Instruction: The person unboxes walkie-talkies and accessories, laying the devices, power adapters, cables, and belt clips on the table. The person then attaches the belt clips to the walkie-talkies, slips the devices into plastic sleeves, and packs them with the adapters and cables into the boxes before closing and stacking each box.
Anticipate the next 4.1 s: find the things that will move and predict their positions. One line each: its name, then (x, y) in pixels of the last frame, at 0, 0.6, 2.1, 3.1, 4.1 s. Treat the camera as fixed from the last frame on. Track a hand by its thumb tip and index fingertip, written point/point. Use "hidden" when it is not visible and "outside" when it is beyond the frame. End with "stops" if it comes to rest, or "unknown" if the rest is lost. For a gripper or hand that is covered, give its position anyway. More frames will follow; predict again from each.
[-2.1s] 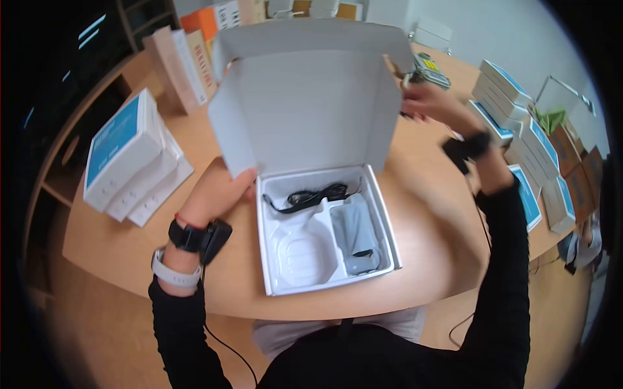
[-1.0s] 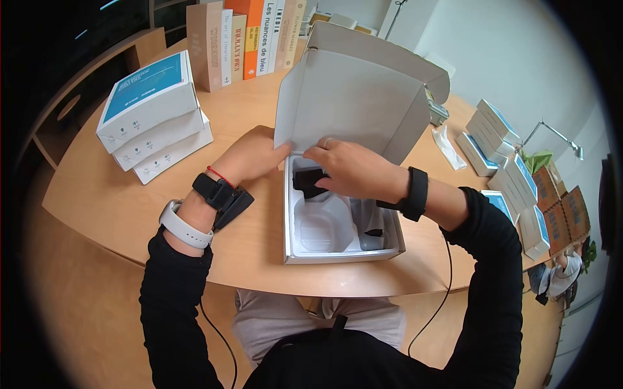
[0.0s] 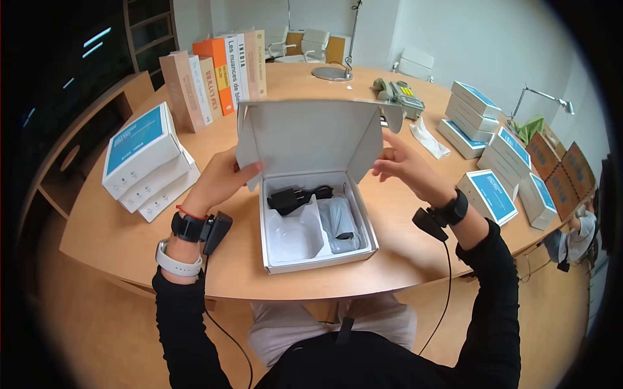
white and blue cardboard box: (313, 199) (315, 202) (321, 261) (314, 164) (302, 143)
left hand: (260, 166)/(258, 162) (266, 155)/(255, 163) (279, 300)/(267, 286) (277, 144)/(261, 112) (271, 135)/(243, 99)
right hand: (375, 161)/(371, 143) (360, 175)/(354, 146) (381, 284)/(393, 262) (364, 129)/(377, 98) (353, 117)/(352, 102)

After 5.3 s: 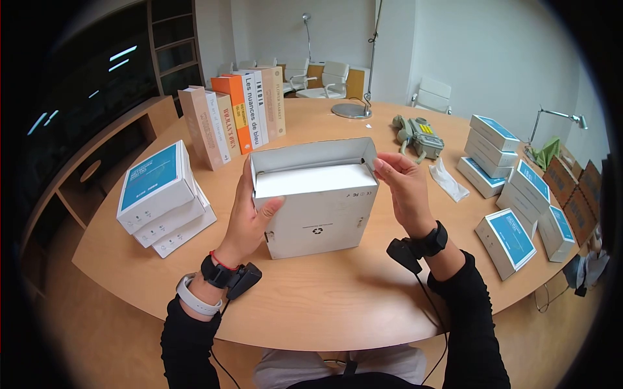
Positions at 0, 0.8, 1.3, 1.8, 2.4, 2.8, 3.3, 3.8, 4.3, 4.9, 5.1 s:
white and blue cardboard box: (314, 204) (318, 201) (319, 201) (319, 207) (319, 206) (319, 205) (317, 211) (317, 212) (327, 221) (148, 152) (155, 160)
left hand: (282, 198)/(255, 155) (281, 198)/(252, 155) (281, 198)/(252, 156) (279, 200)/(258, 161) (278, 200)/(254, 158) (277, 200)/(253, 159) (277, 201)/(267, 175) (274, 206)/(269, 185) (312, 241)/(343, 197) (130, 187)/(147, 157) (138, 194)/(154, 168)
right hand: (376, 162)/(372, 155) (371, 150)/(371, 138) (367, 151)/(363, 130) (369, 172)/(368, 146) (376, 168)/(369, 141) (374, 167)/(368, 144) (365, 220)/(361, 179) (368, 216)/(366, 186) (378, 232)/(379, 194) (408, 221)/(410, 194) (405, 222)/(407, 195)

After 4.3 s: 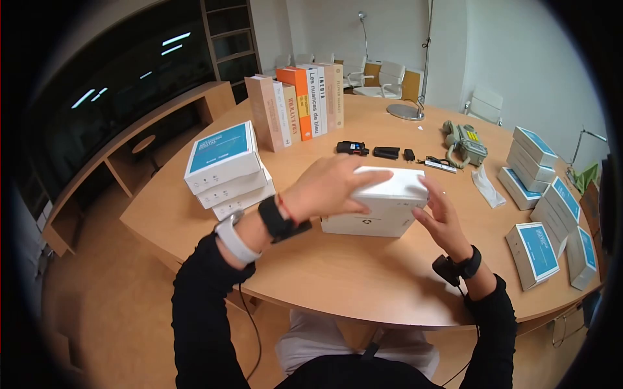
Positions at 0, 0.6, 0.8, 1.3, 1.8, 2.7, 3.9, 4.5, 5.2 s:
white and blue cardboard box: (375, 202) (221, 127) (225, 135) (222, 136) (218, 139) (222, 132) stops
black walkie-talkie: (351, 148) (351, 148) (351, 148) (351, 148) (351, 148) (351, 148) (351, 148) (359, 150) (349, 166)
left hand: (362, 211)/(391, 177) (207, 151)/(229, 128) (211, 159)/(231, 138) (216, 170)/(221, 149) (220, 172)/(224, 150) (251, 202)/(264, 194) (340, 184)/(344, 179) (348, 156)/(355, 139) (358, 165)/(349, 168)
right hand: (416, 212)/(420, 180) (443, 210)/(447, 186) (441, 211)/(444, 188) (439, 213)/(442, 189) (434, 218)/(436, 194) (425, 232)/(422, 212) (436, 206)/(436, 199) (391, 150)/(391, 155) (392, 151)/(393, 150)

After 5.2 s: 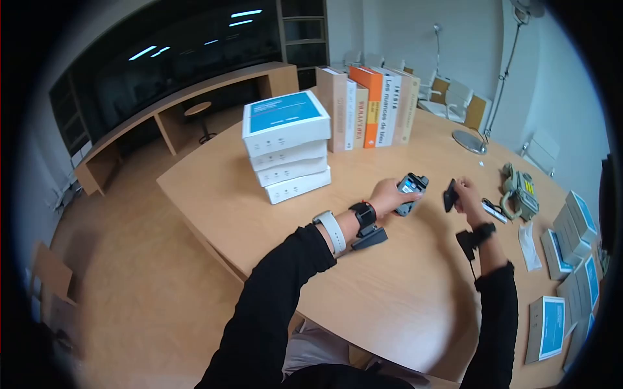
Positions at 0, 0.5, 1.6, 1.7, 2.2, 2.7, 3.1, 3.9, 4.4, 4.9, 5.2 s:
black walkie-talkie: (410, 193) (433, 250) (417, 252) (417, 250) (419, 249) (421, 249) (427, 251) (429, 260) (431, 261) stops
black belt clip: (450, 195) (442, 254) (422, 255) (424, 253) (426, 250) (430, 246) (434, 247) (435, 264) (439, 266) (446, 267) (446, 268)
left hand: (420, 195)/(410, 194) (427, 219)/(444, 230) (418, 220)/(428, 218) (418, 220)/(428, 218) (419, 222)/(429, 220) (422, 227)/(432, 227) (430, 236)/(432, 226) (434, 243)/(436, 227) (438, 248)/(439, 232) (439, 247)/(440, 235) (435, 246)/(436, 236)
right hand: (456, 187)/(456, 186) (439, 256)/(450, 239) (425, 255)/(431, 243) (425, 253)/(431, 241) (428, 250)/(438, 234) (433, 245)/(442, 234) (439, 245)/(447, 228) (448, 241)/(450, 236) stops

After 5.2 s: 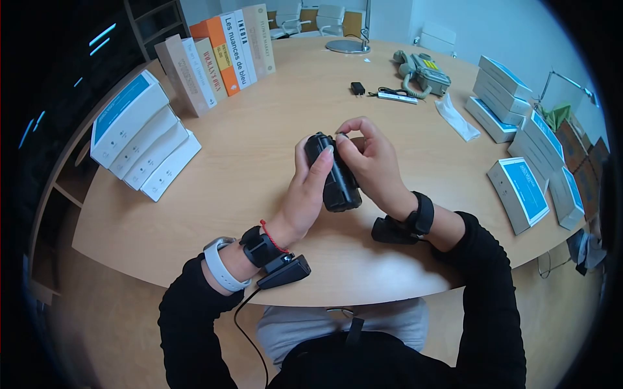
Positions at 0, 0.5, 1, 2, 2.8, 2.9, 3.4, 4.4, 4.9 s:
black walkie-talkie: (332, 173) (335, 177) (330, 173) (329, 172) (309, 161) (312, 163) (303, 148) (298, 80) (313, 129)
black belt clip: (348, 168) (351, 173) (346, 174) (345, 169) (318, 150) (321, 152) (309, 135) (314, 74) (348, 120)
translucent white plastic sleeve: (457, 118) (457, 118) (457, 118) (457, 118) (457, 118) (454, 115) (403, 145) (360, 135) (365, 103)
left hand: (323, 149)/(325, 139) (324, 151)/(329, 144) (314, 144)/(328, 142) (319, 145)/(326, 138) (314, 140)/(316, 143) (317, 142)/(318, 142) (302, 127)/(307, 119) (318, 74)/(272, 45) (339, 135)/(347, 90)
right hand: (338, 138)/(340, 133) (341, 140)/(341, 137) (335, 144)/(339, 141) (335, 137)/(339, 134) (470, 128)/(470, 129) (468, 130)/(470, 130) (382, 133)/(394, 145) (346, 90)/(350, 96) (361, 83)/(374, 105)

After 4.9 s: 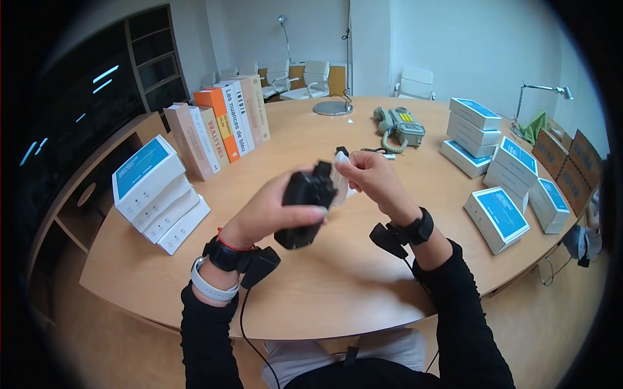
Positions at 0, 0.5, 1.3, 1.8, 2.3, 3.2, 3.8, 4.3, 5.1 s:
black walkie-talkie: (304, 207) (312, 214) (292, 195) (283, 194) (295, 213) (304, 206) (277, 186) (293, 199) (266, 188)
black belt clip: (326, 199) (336, 210) (308, 191) (299, 189) (316, 225) (325, 203) (300, 189) (312, 213) (281, 183)
translucent white plastic sleeve: (341, 180) (356, 181) (338, 172) (340, 175) (350, 187) (330, 174) (321, 145) (333, 151) (337, 149)
left hand: (320, 213)/(326, 174) (332, 226)/(334, 187) (310, 189)/(313, 175) (294, 188)/(308, 169) (303, 240)/(314, 177) (324, 221)/(318, 186) (292, 208)/(291, 152) (303, 230)/(308, 172) (269, 184)/(295, 158)
right hand: (337, 164)/(348, 179) (340, 165)/(354, 164) (343, 166)/(348, 146) (327, 196)/(325, 153) (342, 185)/(339, 161) (328, 196)/(332, 160) (357, 144)/(346, 158) (367, 140)/(356, 143) (375, 134)/(371, 129)

